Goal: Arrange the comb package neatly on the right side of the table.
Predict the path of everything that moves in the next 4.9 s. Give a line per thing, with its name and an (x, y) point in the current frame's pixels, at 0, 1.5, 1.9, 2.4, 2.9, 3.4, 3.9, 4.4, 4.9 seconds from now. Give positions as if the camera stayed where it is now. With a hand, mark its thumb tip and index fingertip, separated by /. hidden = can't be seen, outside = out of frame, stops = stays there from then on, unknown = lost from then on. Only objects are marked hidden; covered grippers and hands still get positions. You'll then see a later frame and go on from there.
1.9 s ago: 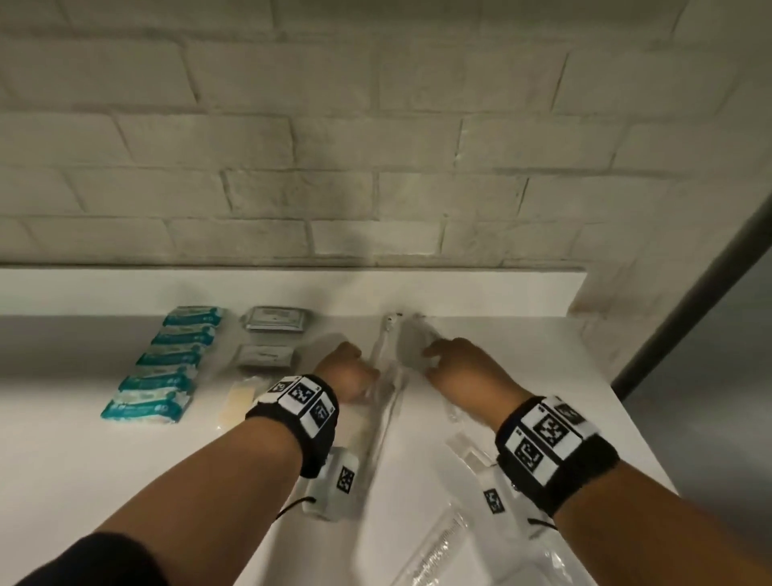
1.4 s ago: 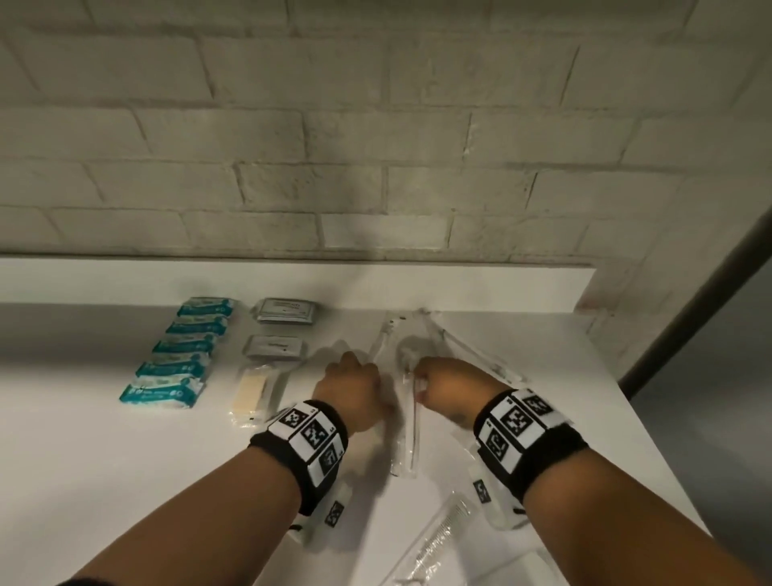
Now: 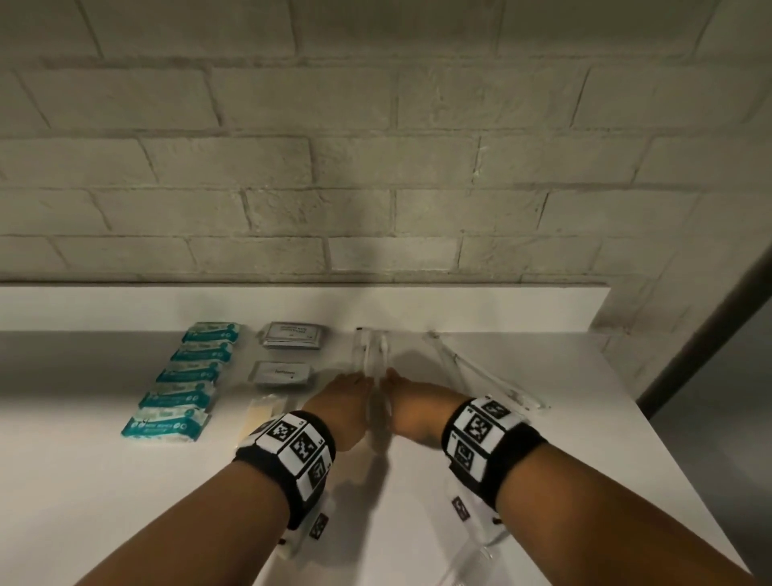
wrapped white toothbrush: (384, 381) (401, 376) stops
wrapped white toothbrush: (485, 371) (475, 369) (486, 376) (461, 396) (418, 383) (419, 375) stops
left hand: (367, 416)/(373, 381) (414, 443)/(415, 375) (414, 440)/(412, 378) (415, 440)/(413, 378) (414, 441)/(411, 379) (415, 445)/(409, 381) (425, 503)/(433, 445) outside (479, 557)/(461, 566)
right hand: (388, 414)/(386, 380) (463, 359)/(463, 350) (477, 365)/(457, 365) (459, 408)/(472, 391) (429, 386)/(428, 391) (434, 488)/(426, 471) (616, 519)/(611, 489) outside (514, 530)/(518, 519)

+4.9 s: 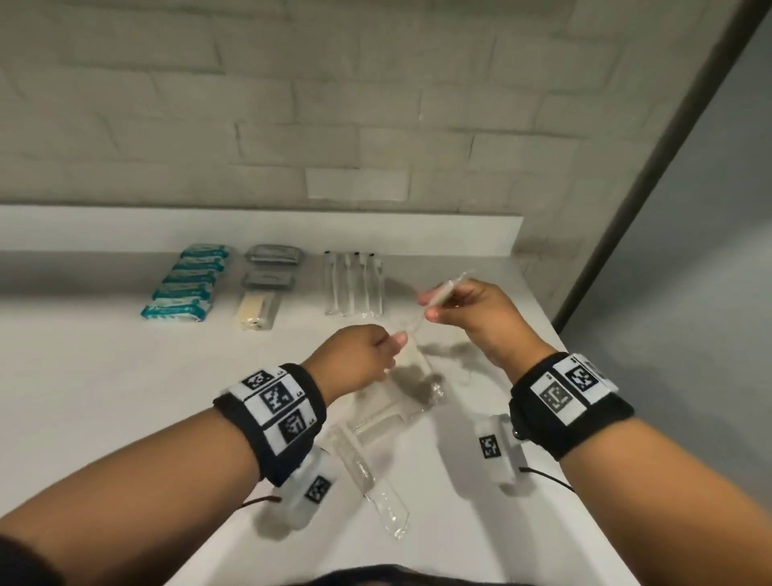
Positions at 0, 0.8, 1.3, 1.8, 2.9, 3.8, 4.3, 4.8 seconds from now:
wrapped white toothbrush: (428, 308) (410, 280) (399, 281) (389, 277) stops
comb in clear wrapper: (375, 392) (375, 392) (375, 392) (375, 392) (343, 417) (293, 375) (349, 434) (295, 346)
comb in clear wrapper: (369, 481) (369, 481) (369, 481) (369, 481) (369, 481) (369, 481) (355, 460) (293, 355)
comb in clear wrapper: (420, 369) (420, 369) (420, 369) (420, 369) (419, 364) (389, 361) (464, 355) (389, 363)
comb in clear wrapper: (464, 350) (464, 350) (464, 350) (464, 350) (464, 350) (464, 350) (464, 340) (399, 355)
left hand: (406, 335)/(397, 354) (404, 273)/(393, 271) (379, 320)/(383, 289) (380, 316)/(379, 282) (342, 398)/(379, 387) (257, 390)/(271, 380) (322, 454)/(328, 432) (291, 362)/(288, 378)
right hand: (427, 317)/(428, 307) (421, 293)/(417, 286) (400, 310)/(399, 290) (398, 299)/(392, 274) (426, 348)/(398, 347) (421, 374)/(405, 351) (458, 348)/(483, 338) (407, 393)/(413, 379)

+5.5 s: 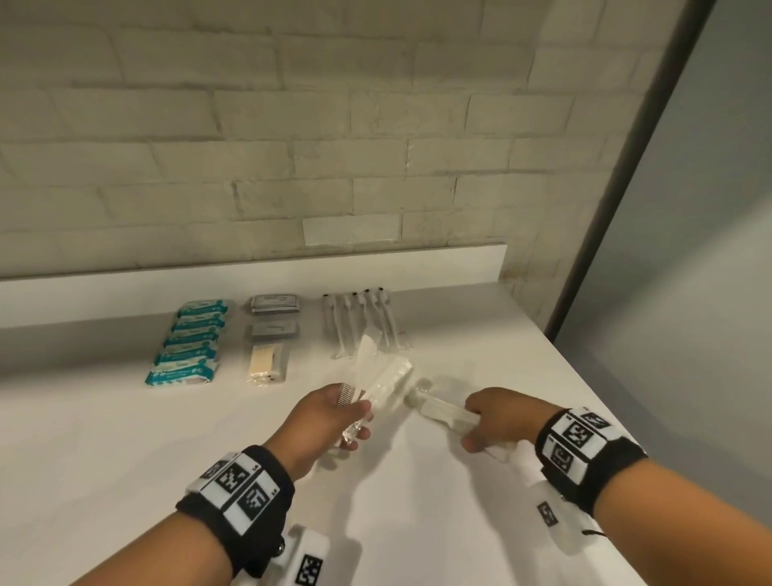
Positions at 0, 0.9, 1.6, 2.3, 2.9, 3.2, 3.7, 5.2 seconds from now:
comb in clear wrapper: (359, 375) (459, 427) (459, 427) (459, 427) (486, 416) (497, 371) (483, 337) (465, 332)
comb in clear wrapper: (368, 387) (482, 398) stops
comb in clear wrapper: (381, 389) (480, 447) stops
comb in clear wrapper: (449, 413) (466, 375) (416, 343) (424, 334) stops
comb in clear wrapper: (458, 401) (507, 359) (433, 331) (443, 326) stops
left hand: (367, 404)/(367, 404) (457, 349)/(475, 347) (450, 358)/(433, 336) (447, 349)/(429, 330) (449, 346)/(429, 322) (452, 347)/(429, 326) (462, 345)/(445, 328) (462, 345)/(445, 328)
right hand: (463, 444)/(468, 426) (523, 362)/(517, 352) (467, 347)/(450, 330) (454, 334)/(448, 322) (463, 394)/(470, 389) (486, 335)/(482, 322) (487, 342)/(465, 316) (472, 330)/(467, 311)

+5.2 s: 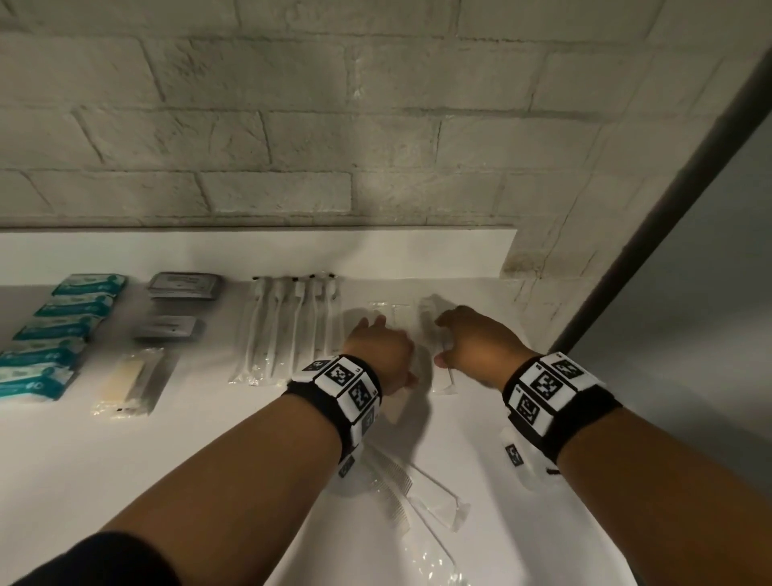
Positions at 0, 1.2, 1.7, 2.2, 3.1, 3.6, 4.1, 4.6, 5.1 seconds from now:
comb in clear wrapper: (416, 483) (476, 349) (461, 340) (467, 341) (467, 341) (467, 341) (467, 341) (467, 341) (461, 339)
comb in clear wrapper: (416, 534) (416, 534) (416, 534) (423, 455) (507, 352) (507, 350) (507, 350) (501, 347) (494, 340)
left hand: (417, 380)/(404, 346) (446, 376)/(434, 356) (445, 373)/(433, 354) (447, 371)/(436, 346) (483, 363)/(470, 339) (484, 372)/(473, 351) (471, 363)/(462, 332) (456, 372)/(445, 341) (419, 367)/(415, 340)
right hand: (435, 360)/(437, 326) (476, 361)/(464, 333) (461, 343)/(459, 323) (431, 475)/(430, 430) (505, 360)/(494, 331) (514, 374)/(492, 332) (504, 357)/(484, 327) (487, 366)/(466, 349) (451, 379)/(445, 367)

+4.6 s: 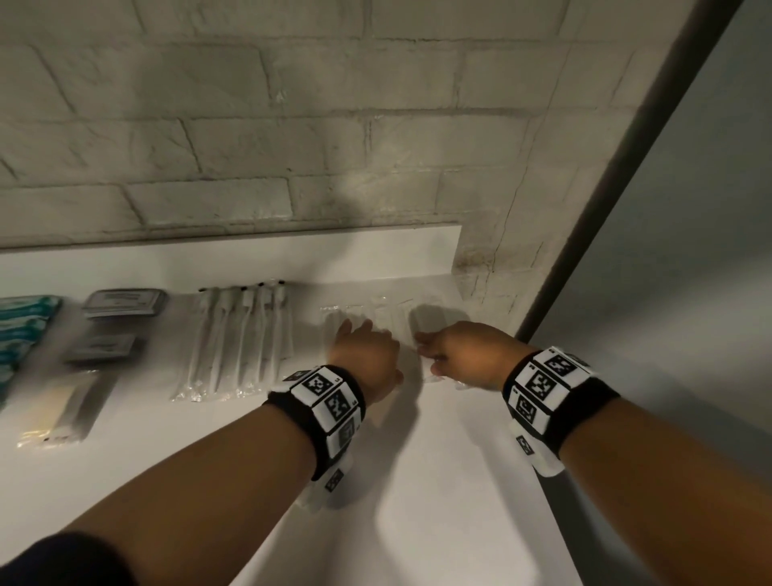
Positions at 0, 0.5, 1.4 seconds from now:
left hand: (405, 372)/(396, 341) (367, 369)/(365, 343) (326, 370)/(338, 338)
right hand: (432, 364)/(415, 348) (398, 379)/(395, 368) (370, 394)/(360, 381)

